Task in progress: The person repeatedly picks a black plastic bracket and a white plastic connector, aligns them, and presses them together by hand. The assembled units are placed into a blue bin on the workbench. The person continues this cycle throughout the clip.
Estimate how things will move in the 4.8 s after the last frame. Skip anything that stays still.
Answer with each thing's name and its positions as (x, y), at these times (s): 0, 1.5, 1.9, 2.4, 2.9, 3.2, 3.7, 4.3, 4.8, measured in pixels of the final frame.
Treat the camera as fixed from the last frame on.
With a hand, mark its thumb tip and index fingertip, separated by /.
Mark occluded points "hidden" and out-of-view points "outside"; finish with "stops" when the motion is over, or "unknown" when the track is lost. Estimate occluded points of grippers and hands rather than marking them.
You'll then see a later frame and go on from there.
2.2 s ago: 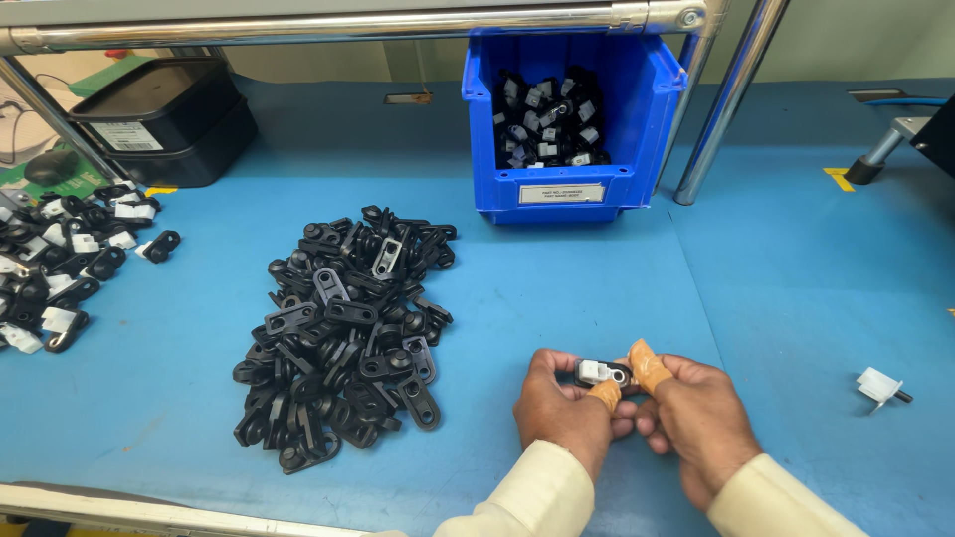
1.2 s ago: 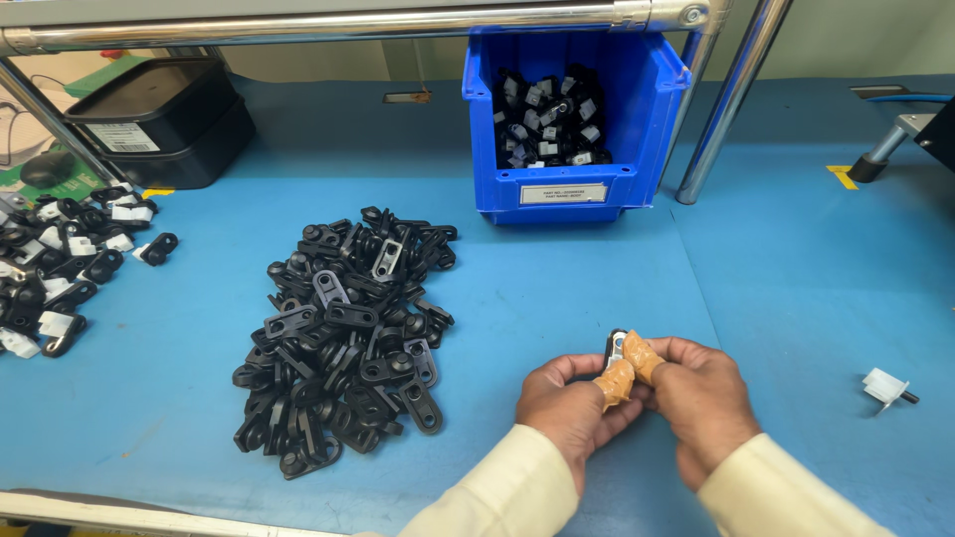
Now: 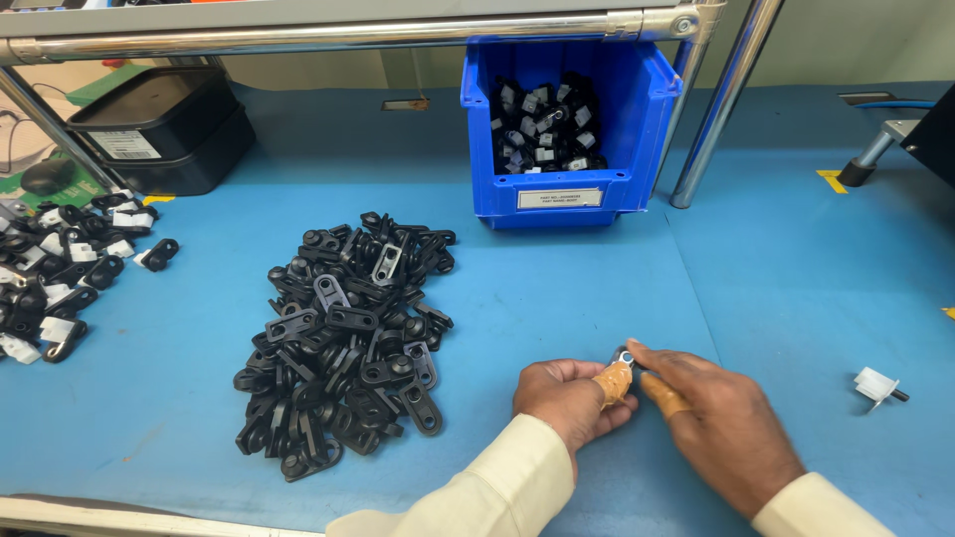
white plastic connector: (874, 386) (894, 391) (908, 393) (820, 385) (677, 367) (678, 361) (669, 356) (674, 366) (636, 364)
black plastic bracket: hidden hidden hidden (456, 278) (566, 373) (569, 374) (577, 380) (629, 387) (626, 390)
left hand: (617, 373)/(610, 374) (462, 360)/(463, 352) (399, 291)/(411, 266) (437, 286)/(441, 268) (549, 372)/(540, 343) (554, 378)/(561, 352) (566, 369)/(558, 364) (609, 376)/(597, 368) (609, 389)/(602, 398)
right hand: (656, 385)/(631, 341) (877, 353)/(882, 372) (872, 392)/(909, 374) (828, 379)/(831, 359) (654, 372)/(673, 346) (680, 381)/(682, 341) (656, 364)/(671, 334) (683, 389)/(685, 346) (641, 383)/(646, 345)

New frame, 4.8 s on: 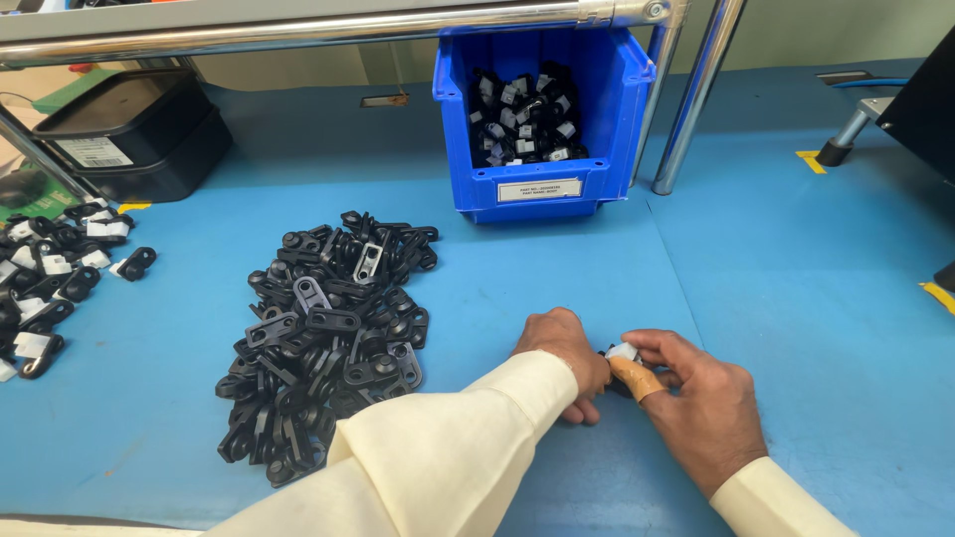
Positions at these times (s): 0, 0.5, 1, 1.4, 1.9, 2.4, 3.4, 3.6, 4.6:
white plastic connector: (622, 354) (611, 366) (614, 353) (613, 352) (613, 360) (607, 359) (588, 355) (590, 363) (585, 367)
black plastic bracket: (613, 379) (597, 367) (607, 377) (608, 375) (608, 380) (600, 375) (587, 363) (592, 370) (583, 371)
left hand: (597, 379)/(590, 388) (584, 356)/(588, 360) (579, 358)/(584, 363) (582, 387)/(585, 377) (577, 369)/(588, 377) (580, 359)/(591, 365) (589, 370)/(569, 334) (597, 378)/(587, 343) (601, 398)/(591, 356)
right hand: (628, 372)/(632, 334) (631, 376)/(611, 344) (611, 361)/(612, 341) (626, 359)/(607, 344) (623, 357)/(601, 339) (610, 358)/(608, 333) (616, 331)/(602, 359) (611, 351)/(610, 365) (612, 364)/(608, 372)

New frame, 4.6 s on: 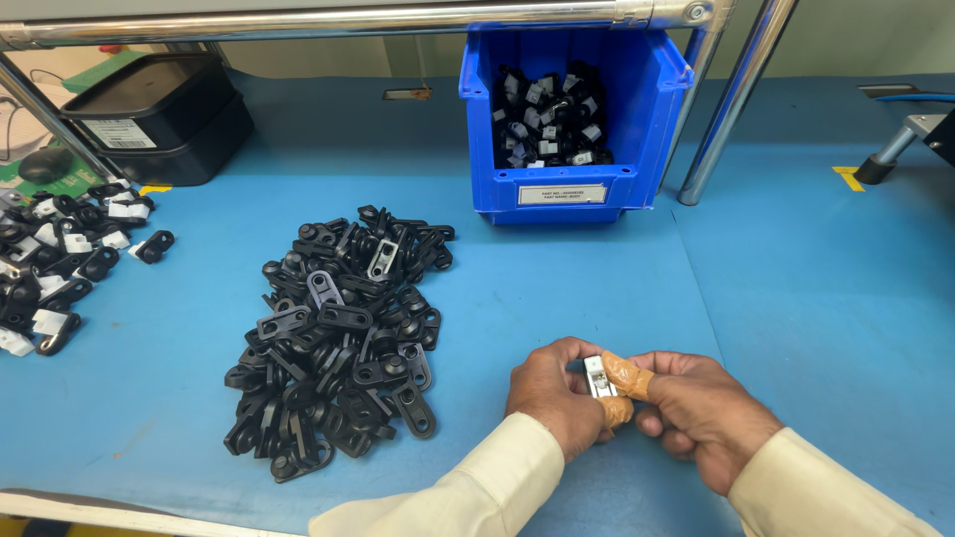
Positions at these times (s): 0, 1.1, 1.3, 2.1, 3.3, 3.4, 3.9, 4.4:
white plastic connector: (598, 376) (590, 358) (589, 360) (587, 348) (617, 347) stops
black plastic bracket: (595, 380) (589, 349) (590, 357) (599, 361) (618, 337) stops
left hand: (615, 409)/(605, 365) (600, 372)/(598, 363) (597, 378)/(591, 358) (595, 369)/(575, 340) (599, 372)/(604, 352) (607, 371)/(610, 355) (602, 375)/(603, 358) (595, 374)/(598, 359)
right hand: (625, 374)/(621, 382) (631, 406)/(606, 365) (631, 395)/(619, 378) (633, 360)/(619, 371) (646, 344)/(634, 355) (640, 354)/(627, 354) (646, 348)/(633, 361) (644, 348)/(623, 365)

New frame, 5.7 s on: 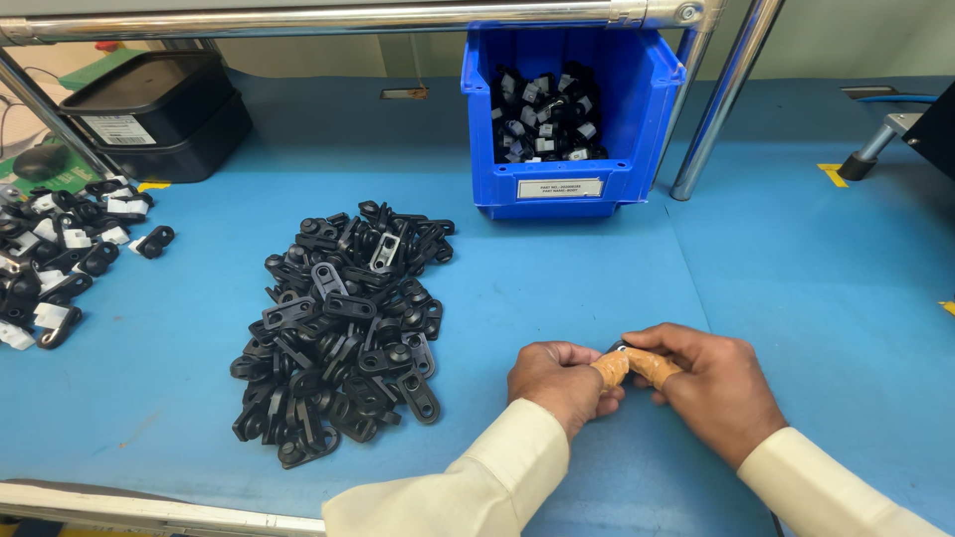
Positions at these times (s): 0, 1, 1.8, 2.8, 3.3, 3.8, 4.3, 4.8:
black plastic bracket: hidden hidden hidden hidden hidden (438, 320) (561, 297) (569, 381)
left hand: (602, 373)/(603, 365) (608, 387)/(597, 362) (521, 347)/(519, 363) unknown
right hand: (642, 361)/(630, 337) (640, 363)/(624, 346) (635, 415)/(626, 401) (708, 420)/(700, 411) (710, 423)/(698, 411) (732, 429)/(722, 414) (584, 326)/(582, 303) (616, 410)/(612, 402)

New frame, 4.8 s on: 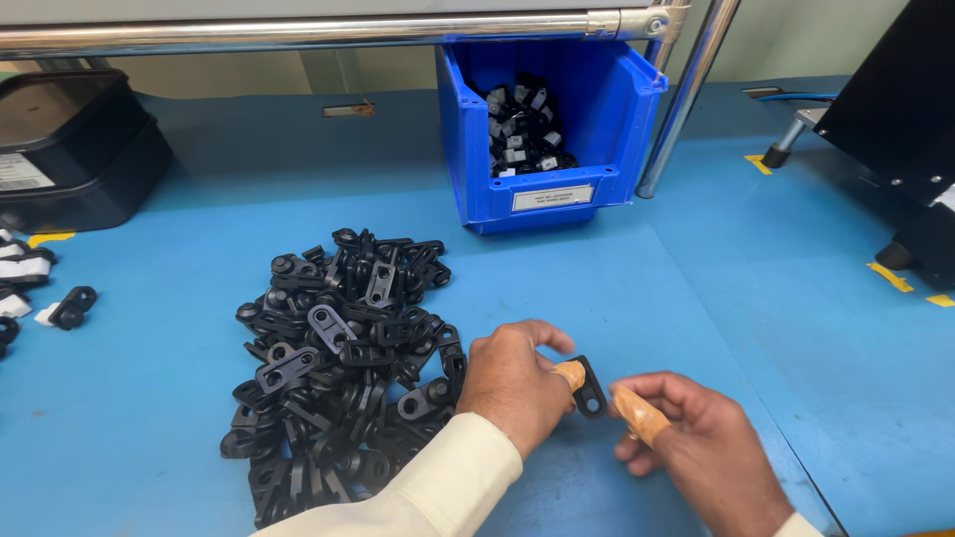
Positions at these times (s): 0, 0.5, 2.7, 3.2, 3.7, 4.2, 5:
black plastic bracket: (588, 386) (596, 413) (577, 413) (582, 391) (608, 381) (634, 384) (609, 376)
white plastic connector: hidden hidden hidden (662, 333) (655, 340) (636, 358) (626, 371)
left hand: (562, 384)/(566, 354) (589, 393)/(571, 386) (557, 402)/(555, 394) (569, 377)/(554, 375) (585, 375)/(582, 377) (614, 382)/(608, 393) (593, 372)/(601, 383)
right hand: (630, 405)/(621, 398) (666, 428)/(662, 418) unknown

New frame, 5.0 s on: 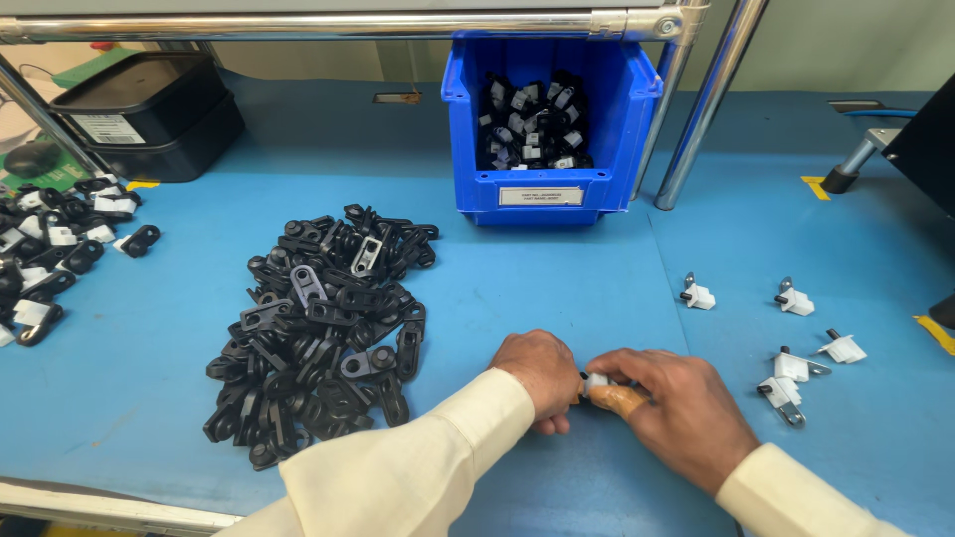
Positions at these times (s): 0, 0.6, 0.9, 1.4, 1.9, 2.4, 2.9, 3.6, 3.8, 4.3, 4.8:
white plastic connector: (595, 385) (593, 364) (587, 362) (587, 363) (587, 365) (593, 366) (588, 365) stops
left hand: (564, 378)/(573, 392) (574, 412)/(575, 405) (564, 395)/(570, 392) (577, 389)/(572, 393) (568, 376)/(575, 386) (586, 392)/(585, 397) (586, 392)/(567, 356) (601, 400)/(594, 360) (601, 395)/(587, 358) (601, 391)/(582, 356) (604, 392)/(581, 363)
right hand: (599, 390)/(592, 359) (595, 369)/(585, 346) (596, 367)/(580, 351) (605, 370)/(579, 352) (598, 374)/(585, 350) (607, 367)/(593, 352) (615, 353)/(599, 360) (640, 387)/(616, 368) (637, 387)/(615, 358) (642, 394)/(619, 380) (641, 395)/(618, 387)

